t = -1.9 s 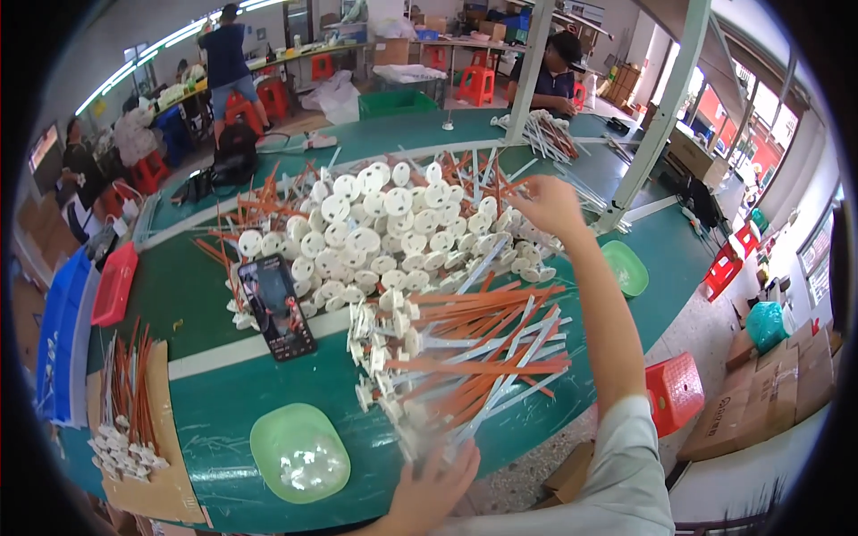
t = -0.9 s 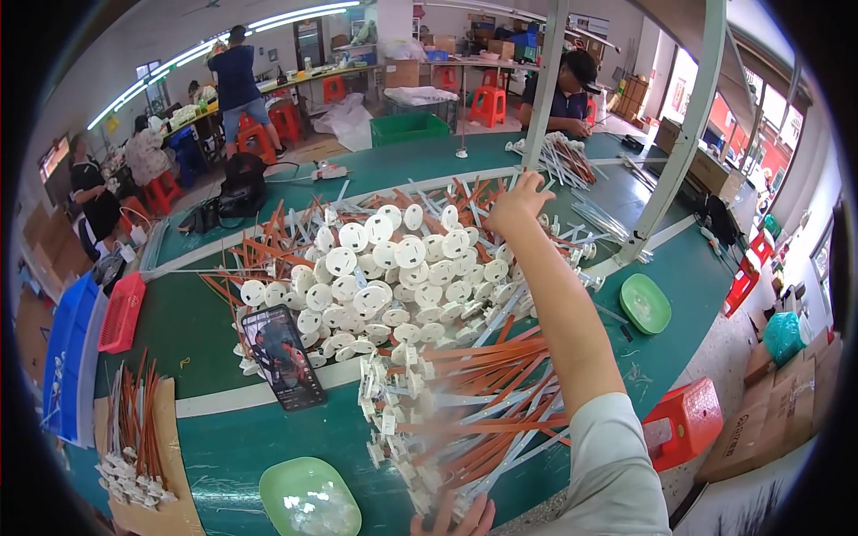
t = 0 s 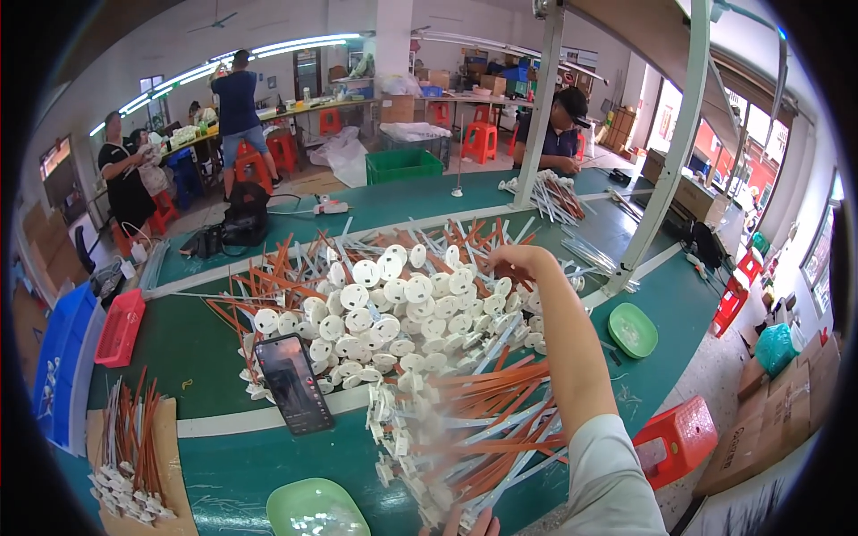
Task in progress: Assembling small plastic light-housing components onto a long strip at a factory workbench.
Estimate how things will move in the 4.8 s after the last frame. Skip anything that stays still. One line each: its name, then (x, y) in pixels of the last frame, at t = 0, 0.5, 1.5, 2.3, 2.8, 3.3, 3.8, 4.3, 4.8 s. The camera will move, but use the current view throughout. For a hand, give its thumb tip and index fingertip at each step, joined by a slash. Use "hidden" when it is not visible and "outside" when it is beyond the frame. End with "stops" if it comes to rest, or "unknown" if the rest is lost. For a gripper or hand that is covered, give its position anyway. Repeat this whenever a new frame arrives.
bunch of LED strips with white round bases: hidden (492, 259) (513, 234) (527, 216) (491, 255) (494, 258) (490, 257) (524, 226) (558, 205)
right hand: (485, 264)/(491, 270) (478, 267)/(492, 266) (499, 235)/(513, 235) (515, 220)/(531, 205) (478, 280)/(490, 258) (479, 281)/(492, 264) (479, 276)/(490, 262) (515, 250)/(528, 237) (543, 219)/(555, 206)

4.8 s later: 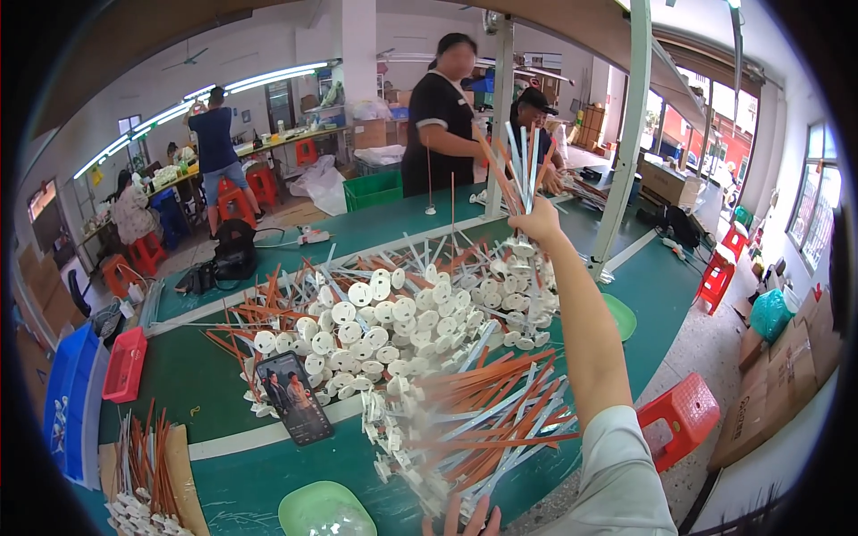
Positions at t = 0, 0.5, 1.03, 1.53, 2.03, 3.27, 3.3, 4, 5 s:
bunch of LED strips with white round bases: (524, 212) (530, 172) (515, 369) (486, 390) (491, 379) (492, 386) (492, 386) (493, 401) hidden
pile of orange and white LED strips: (459, 421) (459, 421) (459, 421) (459, 421) (459, 421) (459, 421) (459, 421) (468, 443) (472, 441)
left hand: outside/(493, 509) outside/(499, 514) (495, 534)/(496, 507) (500, 534)/(495, 515) (502, 399)/(471, 365) (482, 517)/(491, 508) (472, 530)/(480, 522) (459, 522)/(480, 516) (483, 510)/(500, 474)
right hand: (511, 226)/(522, 213) (518, 160)/(525, 154) (536, 329)/(526, 336) (501, 359)/(486, 356) (525, 361)/(486, 342) (542, 356)/(529, 354) (544, 355)/(530, 353) (506, 505)/(509, 491) (526, 410)/(521, 427)

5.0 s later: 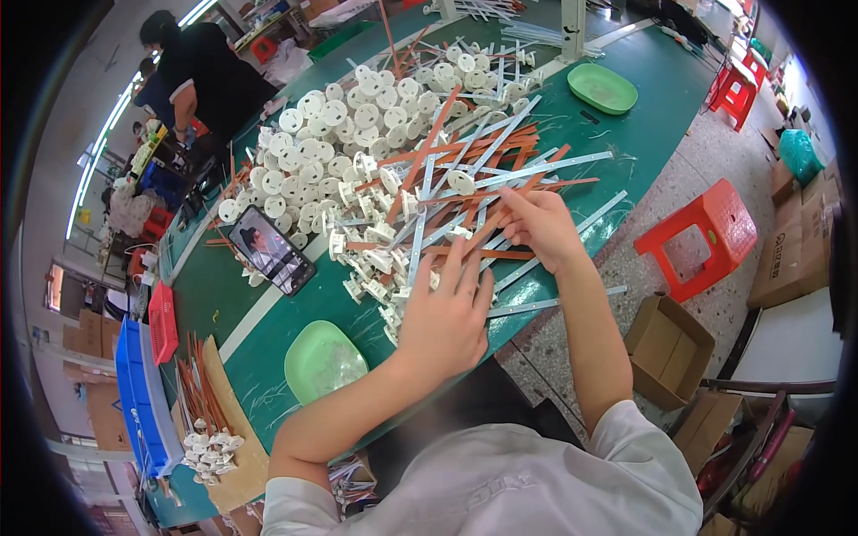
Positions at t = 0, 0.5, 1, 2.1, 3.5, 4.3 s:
pile of orange and white LED strips: (449, 239) (444, 216) (420, 196) (429, 212) (410, 254) (410, 254)
LED strip with white round base: hidden hidden hidden hidden (486, 344) (256, 402)
left hand: (478, 326)/(487, 275) (459, 319)/(460, 264) (459, 309)/(456, 244) (447, 266)/(447, 257) (412, 425)/(442, 379) (331, 469)/(321, 440)
right hand: (503, 190)/(504, 213) (509, 300)/(505, 287) (485, 252)/(480, 243) (538, 312)/(539, 295) (485, 360)/(481, 368) (326, 466)/(304, 468)

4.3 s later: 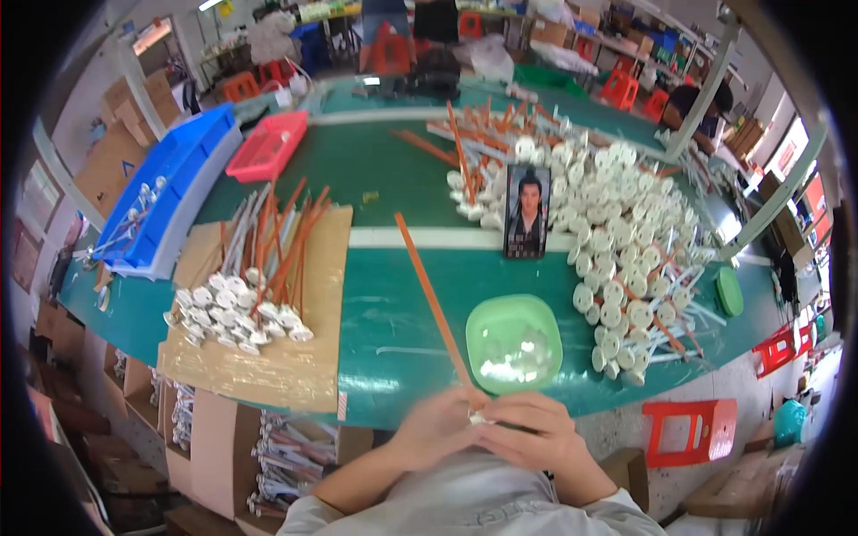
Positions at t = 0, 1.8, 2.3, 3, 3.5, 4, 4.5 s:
LED strip with white round base: (440, 319) (522, 298) (507, 300) (559, 303) (512, 299) (509, 307) (499, 297)
right hand: (486, 428)/(484, 422) (523, 427)/(532, 424) (519, 426)/(530, 426) (553, 432)/(553, 432) (538, 430)/(545, 427) (540, 421)/(543, 412) (532, 410)/(541, 401)

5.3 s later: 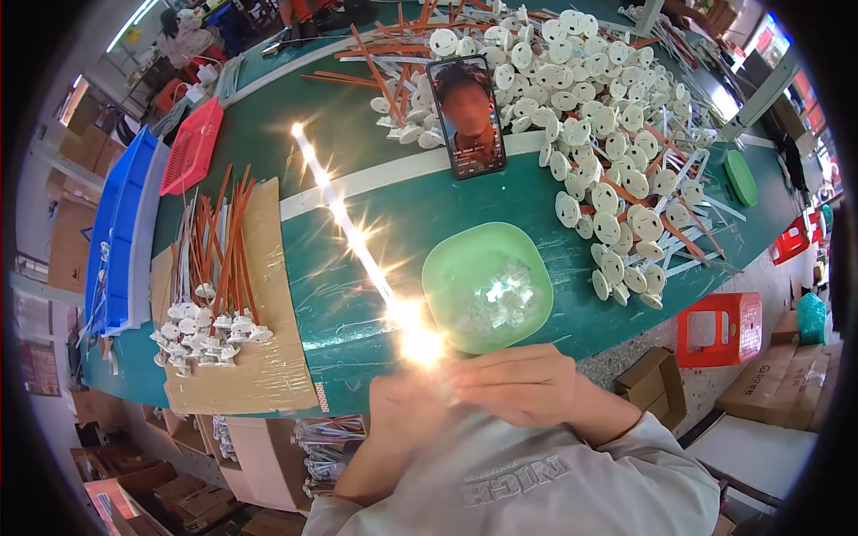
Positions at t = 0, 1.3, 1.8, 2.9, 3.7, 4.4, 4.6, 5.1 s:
LED strip with white round base: (362, 255) (287, 334) (335, 299) (344, 328) (346, 347) (368, 387) (373, 394) (273, 293)
green bowl of clear plastic pieces: (487, 288) (471, 338) (467, 329) (467, 329) (467, 329) (467, 329) (467, 329) (468, 338)
left hand: (438, 398)/(441, 363) (396, 393)/(379, 354) (404, 360)/(409, 319) (451, 402)/(439, 326) (435, 425)/(429, 380) (448, 424)/(427, 357) (466, 434)/(445, 361) (397, 371)/(378, 321)
right hand: (477, 388)/(469, 380) (450, 338)/(436, 328) (461, 354)/(454, 342) (480, 360)/(489, 349) (487, 377)/(492, 371) (496, 392)/(498, 387) (491, 391)/(490, 388) (489, 402)/(492, 377)

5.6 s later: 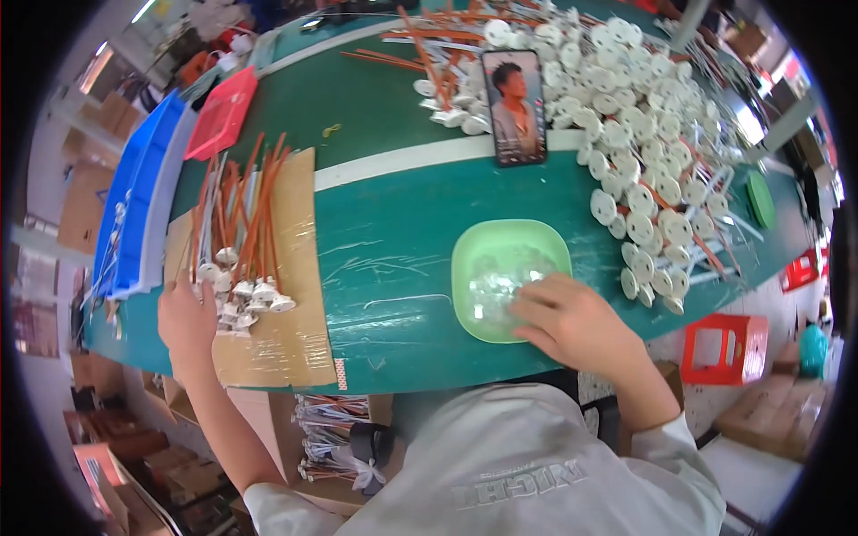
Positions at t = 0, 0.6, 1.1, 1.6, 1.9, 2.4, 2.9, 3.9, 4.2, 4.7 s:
LED strip with white round base: hidden (713, 209) (648, 263) (425, 256) (374, 266) (394, 272) (337, 271) (365, 246) (388, 232) (384, 229)
left hand: (201, 281)/(183, 269) (473, 339)/(469, 316) (518, 363)/(534, 333) (442, 453)/(468, 383) (457, 410)/(457, 360) (471, 404)/(471, 362) (454, 345)/(439, 306) (488, 337)/(465, 270) (477, 313)/(469, 249) (515, 323)/(485, 254)
right hand: (530, 332)/(527, 316) (678, 249)/(688, 238) (573, 333)/(592, 326) (485, 442)/(478, 434) (501, 397)/(495, 394) (510, 392)/(498, 378) (524, 318)/(516, 309) (522, 308)/(520, 297) (516, 314)/(515, 307) (495, 338)/(498, 327)

